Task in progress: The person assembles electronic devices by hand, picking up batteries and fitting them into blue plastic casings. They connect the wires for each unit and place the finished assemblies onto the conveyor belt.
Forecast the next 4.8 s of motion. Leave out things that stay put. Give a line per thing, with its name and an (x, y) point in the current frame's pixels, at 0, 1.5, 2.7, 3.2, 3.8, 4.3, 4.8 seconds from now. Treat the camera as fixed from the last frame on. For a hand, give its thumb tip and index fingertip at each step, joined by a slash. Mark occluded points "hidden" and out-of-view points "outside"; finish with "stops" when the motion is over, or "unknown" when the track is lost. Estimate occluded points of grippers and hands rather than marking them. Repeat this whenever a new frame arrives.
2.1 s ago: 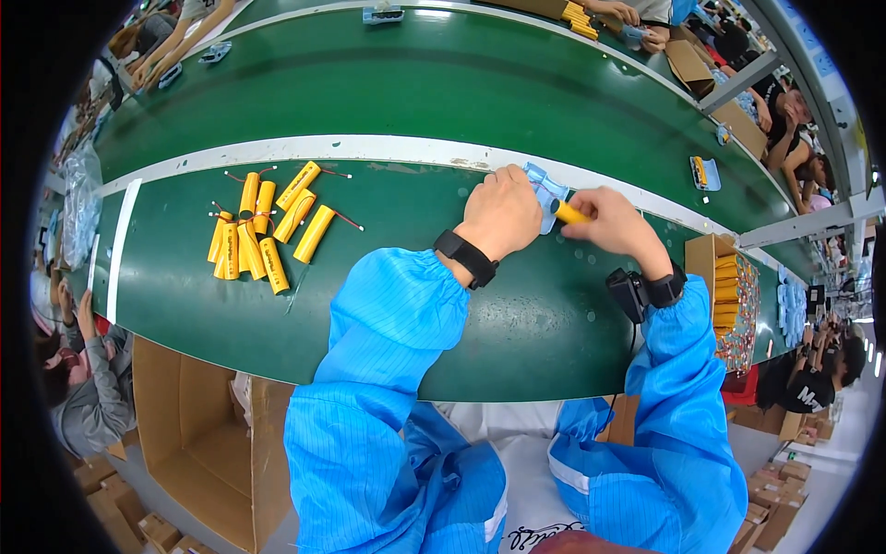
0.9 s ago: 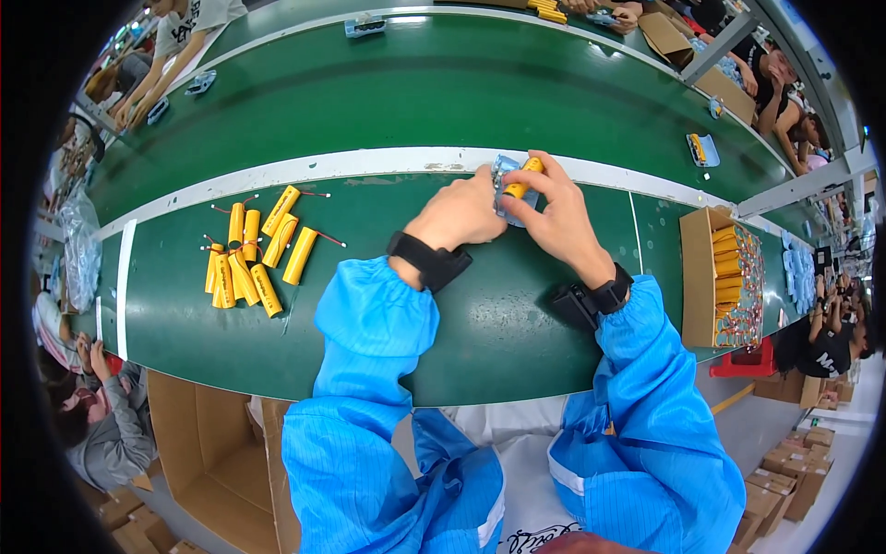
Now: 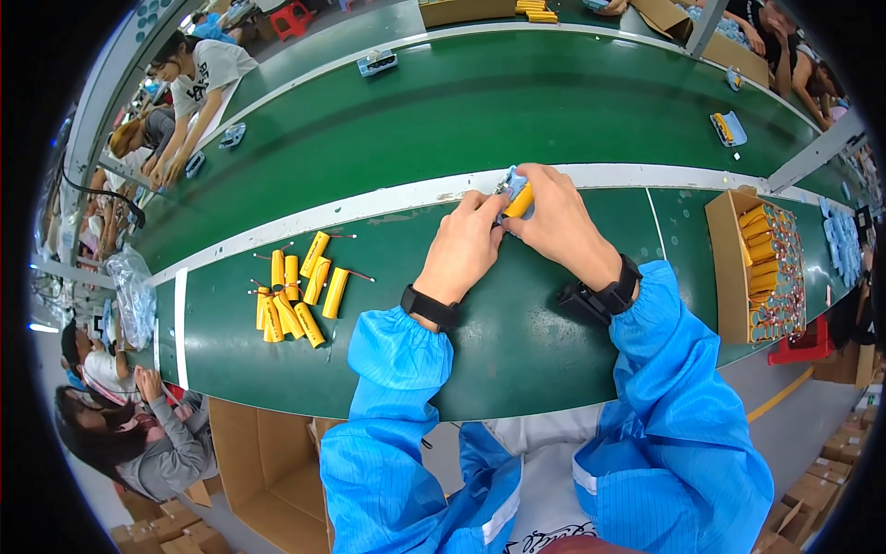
blue plastic casing: (512, 191) (509, 193) (507, 193) (513, 193) (455, 133) stops
yellow battery with wire: (521, 201) (519, 184) (512, 197) (499, 178) (442, 136) stops
yellow battery with wire: (335, 292) (335, 292) (335, 292) (335, 292) (382, 263) (430, 235) (530, 195)
left hand: (499, 230)/(505, 201) (508, 207)/(497, 196) (504, 207)/(492, 199) (498, 196)/(482, 203) (384, 237)/(366, 223) (426, 231)/(431, 228) (520, 183)/(532, 193)
right hand: (516, 224)/(516, 189) (505, 223)/(509, 192) (503, 224)/(515, 194) (558, 158)/(563, 163) (547, 160)/(555, 171) (503, 219)/(489, 208) (541, 162)/(528, 166)

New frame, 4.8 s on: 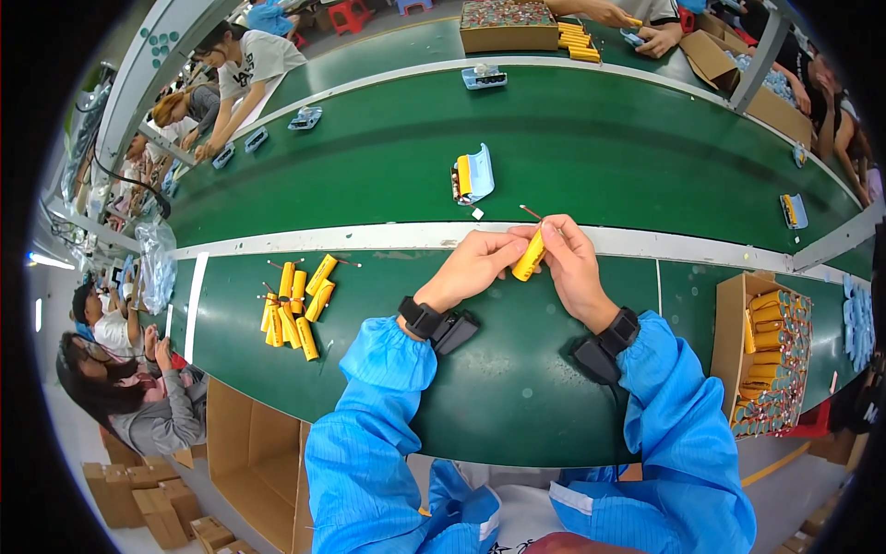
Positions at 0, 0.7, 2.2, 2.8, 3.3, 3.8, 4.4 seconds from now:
yellow battery with wire: (530, 255) (560, 244) (529, 298) (530, 320) (521, 326) hidden hidden
blue plastic casing: (485, 78) (488, 81) (497, 289) (501, 289) (499, 295) stops
left hand: (523, 241)/(536, 250) (465, 102)/(469, 87) (496, 291)/(465, 262) (517, 308)/(480, 259) (499, 301)/(486, 283) (442, 267)/(448, 261) (461, 279)/(466, 263)
right hand: (547, 222)/(534, 224) (544, 225)/(539, 232) (515, 243)/(508, 245) (511, 254)/(511, 257) (506, 262)/(505, 266) unknown

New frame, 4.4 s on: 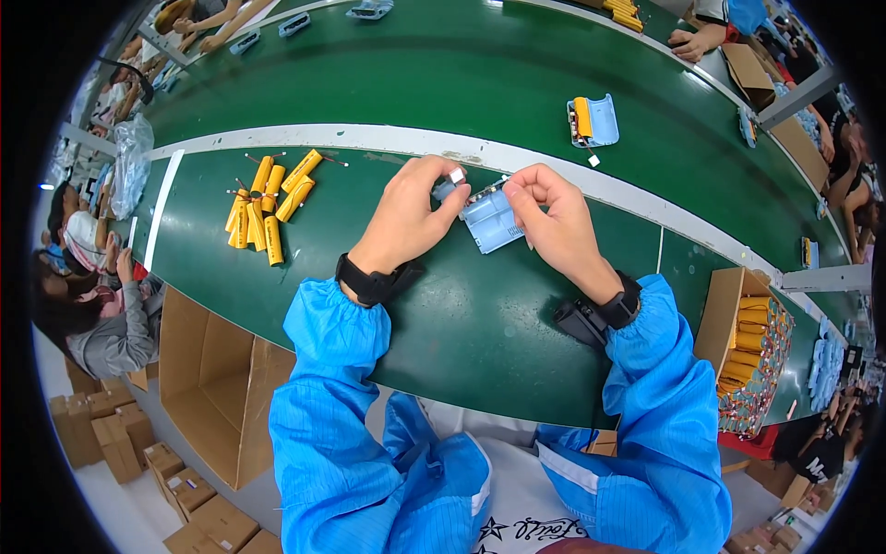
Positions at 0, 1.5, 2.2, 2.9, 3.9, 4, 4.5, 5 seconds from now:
yellow battery with wire: hidden (540, 208) (545, 261) (548, 261) (542, 201) (542, 199) (514, 185) (507, 200)
blue plastic casing: (491, 220) (503, 208) (504, 208) (506, 208) (512, 203) (513, 200) (502, 199) (490, 204)
left hand: (459, 195)/(468, 179) (499, 223)/(467, 209) (493, 226)/(472, 211) (499, 227)/(478, 215) (506, 224)/(478, 221) (506, 222)/(480, 220) (500, 225)/(476, 220) (478, 236)/(467, 211)
right hand: (507, 187)/(505, 190) (508, 199)/(511, 195) (499, 200)/(502, 198) (506, 199)/(507, 195) (533, 226)/(540, 188) (531, 226)/(541, 186) (503, 212)/(510, 180) (494, 228)/(489, 205)

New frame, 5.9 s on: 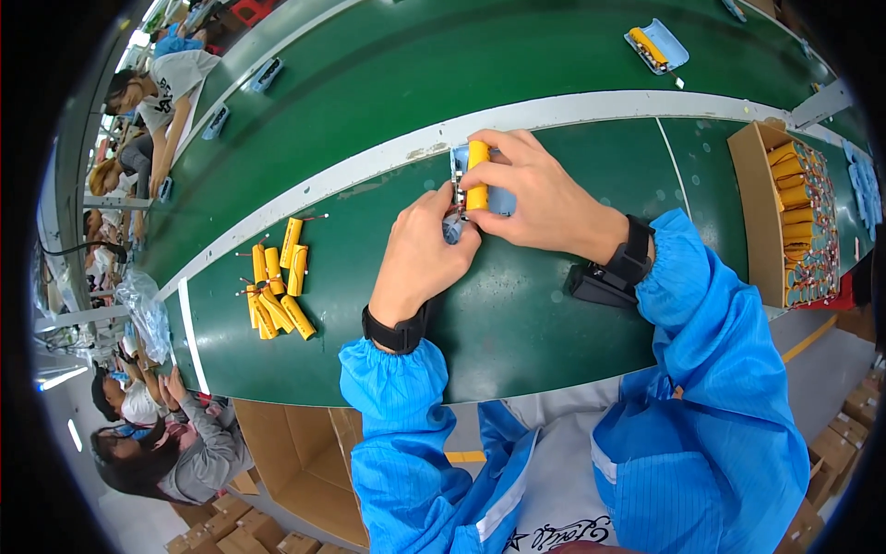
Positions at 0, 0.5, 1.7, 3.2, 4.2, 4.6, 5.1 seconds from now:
yellow battery with wire: (478, 175) (476, 178) (456, 180) (375, 88) stops
blue plastic casing: (483, 187) (481, 184) (474, 192) (390, 85) stops
yellow battery with wire: (291, 241) (291, 241) (291, 241) (308, 185) (492, 184) (521, 198) (515, 188)
left hand: (466, 227)/(458, 202) (472, 210)/(462, 203) (488, 202)/(460, 199) (320, 187)/(305, 178) (491, 159)/(486, 152) (491, 151)/(487, 140) (486, 148)/(489, 137)
right hand: (484, 213)/(471, 185) (484, 217)/(468, 165) (505, 209)/(480, 165) (507, 180)/(496, 168) (494, 211)/(486, 207) (510, 157)/(495, 153) (508, 150)/(497, 146)

